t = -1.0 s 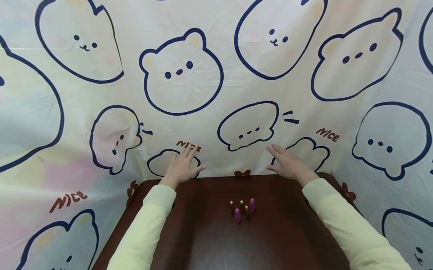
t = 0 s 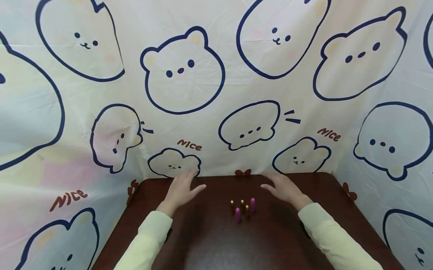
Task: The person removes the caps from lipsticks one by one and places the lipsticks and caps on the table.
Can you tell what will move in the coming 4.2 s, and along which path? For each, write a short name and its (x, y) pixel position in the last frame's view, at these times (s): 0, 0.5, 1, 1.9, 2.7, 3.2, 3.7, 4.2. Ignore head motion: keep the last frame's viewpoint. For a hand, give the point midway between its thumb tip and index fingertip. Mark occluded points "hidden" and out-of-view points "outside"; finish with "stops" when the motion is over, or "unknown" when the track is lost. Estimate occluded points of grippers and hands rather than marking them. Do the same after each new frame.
pink lipstick body: (252, 209) (252, 209) (252, 209) (252, 209) (255, 204) (250, 196) (246, 192) (242, 187)
pink lipstick cap: (253, 202) (253, 202) (253, 202) (252, 202) (257, 196) (257, 190) (255, 186) (252, 183)
left hand: (197, 178) (203, 192) (206, 200) (208, 211) (211, 212) (213, 206) (214, 201) (215, 193)
right hand: (257, 180) (253, 190) (251, 197) (247, 203) (251, 198) (251, 191) (249, 187) (248, 182)

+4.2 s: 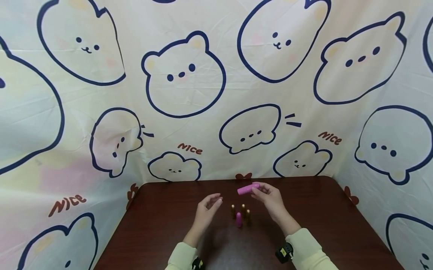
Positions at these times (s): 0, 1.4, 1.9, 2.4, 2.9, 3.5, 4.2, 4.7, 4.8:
pink lipstick body: (243, 191) (235, 188) (232, 190) (232, 190) (231, 192) (232, 193) (229, 192) stops
pink lipstick cap: (254, 187) (246, 186) (244, 187) (244, 188) (244, 189) (244, 189) (251, 188) stops
left hand: (216, 197) (227, 189) (229, 189) (230, 190) (230, 190) (230, 192) (223, 191) stops
right hand: (249, 186) (241, 186) (239, 187) (238, 187) (238, 188) (239, 190) (245, 187) stops

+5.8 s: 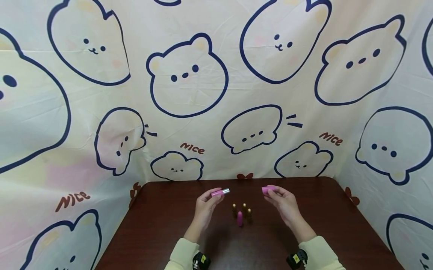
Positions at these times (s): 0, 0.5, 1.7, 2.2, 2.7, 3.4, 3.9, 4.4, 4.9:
pink lipstick body: (221, 193) (213, 194) (188, 195) (176, 195) (167, 198) (158, 205) (155, 210) stops
pink lipstick cap: (268, 189) (281, 189) (305, 188) (315, 193) (325, 197) (331, 208) (331, 212) stops
left hand: (216, 191) (209, 193) (185, 196) (174, 196) (164, 200) (156, 207) (152, 212) (154, 215) (153, 215)
right hand: (263, 188) (276, 188) (301, 188) (312, 193) (320, 199) (326, 212) (326, 216) stops

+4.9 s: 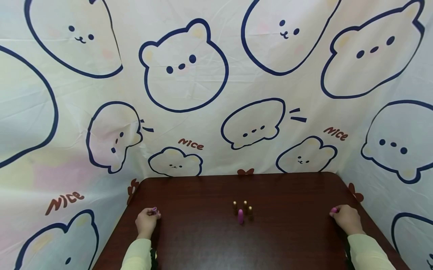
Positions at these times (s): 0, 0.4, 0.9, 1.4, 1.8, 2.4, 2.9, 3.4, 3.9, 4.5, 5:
gold lipstick body: (250, 214) (250, 214) (250, 214) (250, 214) (250, 214) (250, 214) (250, 214) (250, 215) (250, 214) (254, 208) (256, 202)
gold lipstick cap: (250, 208) (250, 208) (250, 208) (250, 208) (250, 208) (250, 208) (250, 208) (250, 208) (250, 207) (256, 202) (261, 196)
left hand: (152, 214) (152, 214) (152, 213) (152, 213) (152, 213) (152, 214) (152, 213) (152, 214) (152, 213) (151, 212) (150, 205)
right hand: (328, 215) (328, 214) (329, 211) (315, 196) (282, 194) (257, 205) (247, 210) (244, 211) (244, 210) (249, 205) (253, 199)

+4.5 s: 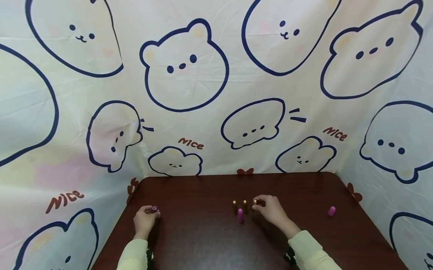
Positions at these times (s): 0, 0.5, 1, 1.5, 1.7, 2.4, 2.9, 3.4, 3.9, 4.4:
gold lipstick body: (254, 208) (256, 201) (253, 196) (251, 189) (250, 187) (242, 184) (238, 184) (235, 185) stops
gold lipstick cap: (255, 202) (260, 196) (261, 191) (261, 185) (261, 183) (254, 181) (249, 181) (247, 182) stops
left hand: (151, 211) (150, 204) (159, 194) (181, 186) (192, 185) (219, 186) (230, 187) stops
right hand: (249, 204) (253, 199) (254, 193) (255, 185) (254, 184) (247, 181) (243, 181) (240, 183) stops

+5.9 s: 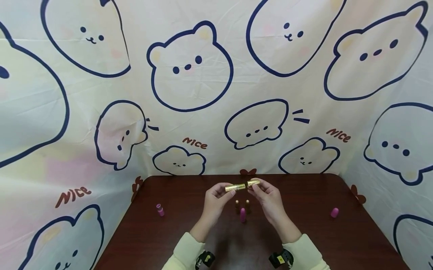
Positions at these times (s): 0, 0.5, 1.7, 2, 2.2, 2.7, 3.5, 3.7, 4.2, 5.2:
gold lipstick body: (235, 187) (231, 188) (224, 192) (219, 194) (214, 195) (202, 197) (180, 200) (176, 202) (163, 207) (148, 211)
gold lipstick cap: (254, 183) (258, 184) (269, 186) (276, 187) (281, 187) (297, 188) (309, 195) (311, 195) (315, 199) (316, 204)
left hand: (229, 189) (226, 190) (221, 193) (216, 195) (211, 196) (197, 199) (177, 202) (174, 203) (160, 208) (146, 213)
right hand: (248, 182) (251, 183) (263, 186) (269, 187) (276, 187) (292, 187) (305, 195) (307, 197) (310, 201) (311, 206)

